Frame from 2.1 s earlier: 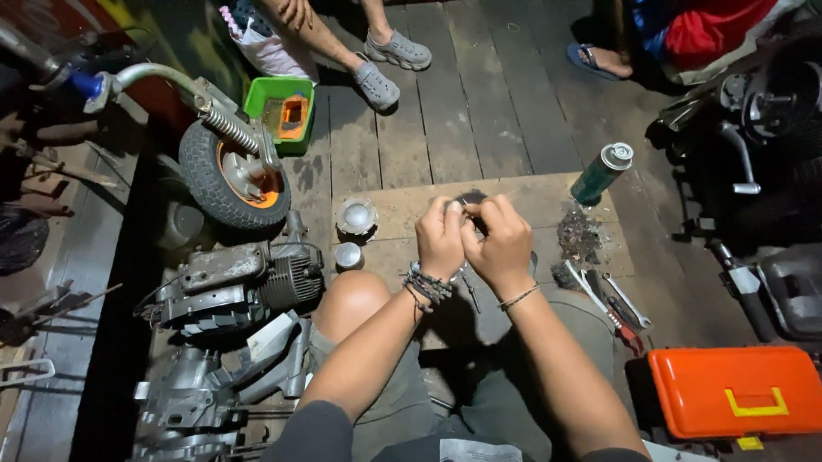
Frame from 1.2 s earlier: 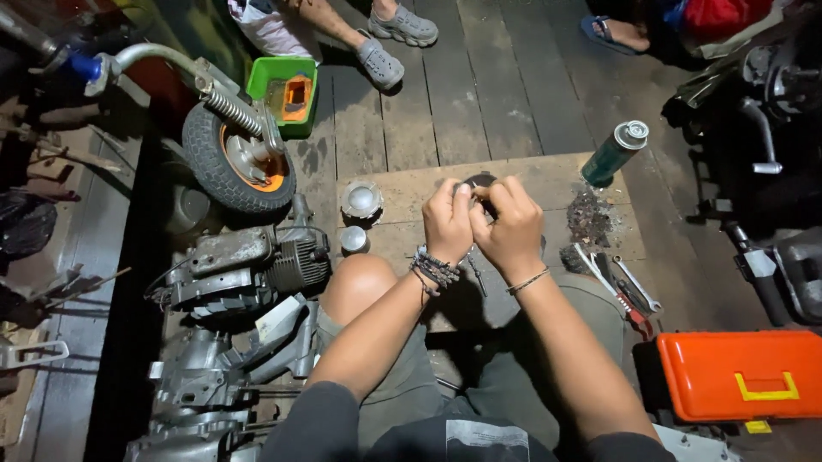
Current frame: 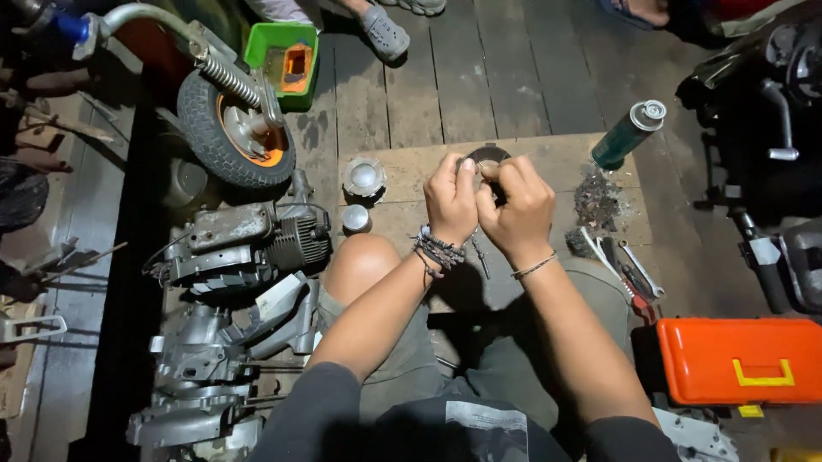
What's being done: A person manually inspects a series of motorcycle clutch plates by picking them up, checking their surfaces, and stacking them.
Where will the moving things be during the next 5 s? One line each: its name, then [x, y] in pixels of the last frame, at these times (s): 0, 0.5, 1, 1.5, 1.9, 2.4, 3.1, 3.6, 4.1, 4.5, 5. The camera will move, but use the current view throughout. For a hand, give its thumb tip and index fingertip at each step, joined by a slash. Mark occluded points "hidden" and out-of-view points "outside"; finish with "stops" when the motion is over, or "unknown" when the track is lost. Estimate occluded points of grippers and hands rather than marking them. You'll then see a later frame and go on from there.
dark ring-shaped clutch plate: [487, 171] [495, 179] [473, 167] [467, 172] [472, 164] [493, 170] stops
left hand: [465, 164]/[476, 173] [480, 168]/[487, 180] [447, 149]/[459, 162] [458, 150]/[460, 162] [448, 146]/[460, 156] [463, 148]/[474, 156] [473, 160]/[483, 168] stops
right hand: [488, 185]/[484, 177] [494, 178]/[491, 172] [531, 163]/[529, 150] [505, 184]/[510, 172] [529, 160]/[521, 156] [528, 158]/[520, 162] [489, 175]/[492, 158] [488, 179]/[484, 169] stops

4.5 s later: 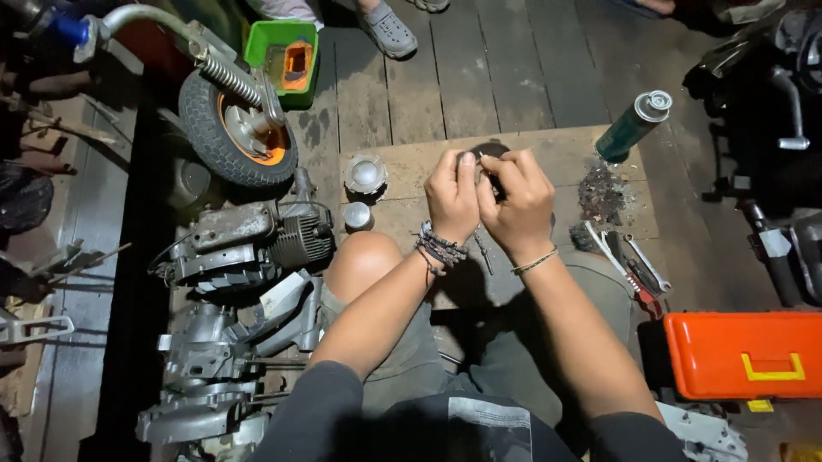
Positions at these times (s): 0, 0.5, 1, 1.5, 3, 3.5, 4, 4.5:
left hand: [464, 156]/[478, 164] [467, 158]/[480, 166] [467, 159]/[477, 168] [465, 150]/[477, 157] [456, 143]/[468, 148] [462, 153]/[467, 154] [466, 158]/[478, 168] [463, 159]/[475, 166]
right hand: [488, 171]/[482, 161] [488, 169]/[481, 159] [484, 167]/[479, 157] [485, 165]/[481, 155] [519, 157]/[523, 148] [528, 150]/[526, 146] [500, 176]/[502, 166] [485, 181]/[481, 171]

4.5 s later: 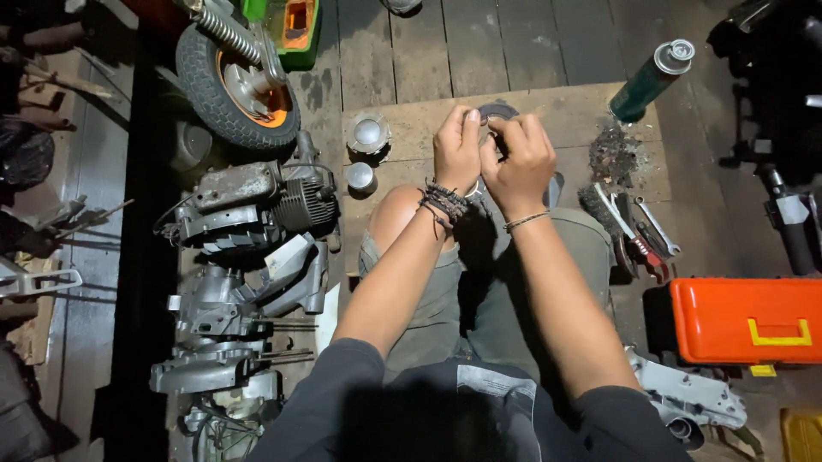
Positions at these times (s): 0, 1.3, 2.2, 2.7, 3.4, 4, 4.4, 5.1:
dark ring-shaped clutch plate: [495, 128] [492, 127] [494, 128] [495, 128] [488, 127] [485, 130] [500, 131] [508, 138]
left hand: [471, 114]/[484, 122] [471, 116]/[479, 125] [474, 117]/[483, 127] [477, 116]/[486, 131] [469, 116]/[477, 128] [467, 117]/[477, 126] [482, 118]/[486, 126] [492, 129]/[498, 145]
right hand: [493, 138]/[490, 127] [495, 140]/[489, 130] [497, 139]/[490, 130] [494, 133]/[492, 126] [488, 133]/[484, 126] [482, 135]/[484, 133] [498, 141]/[497, 134] [505, 143]/[504, 136]

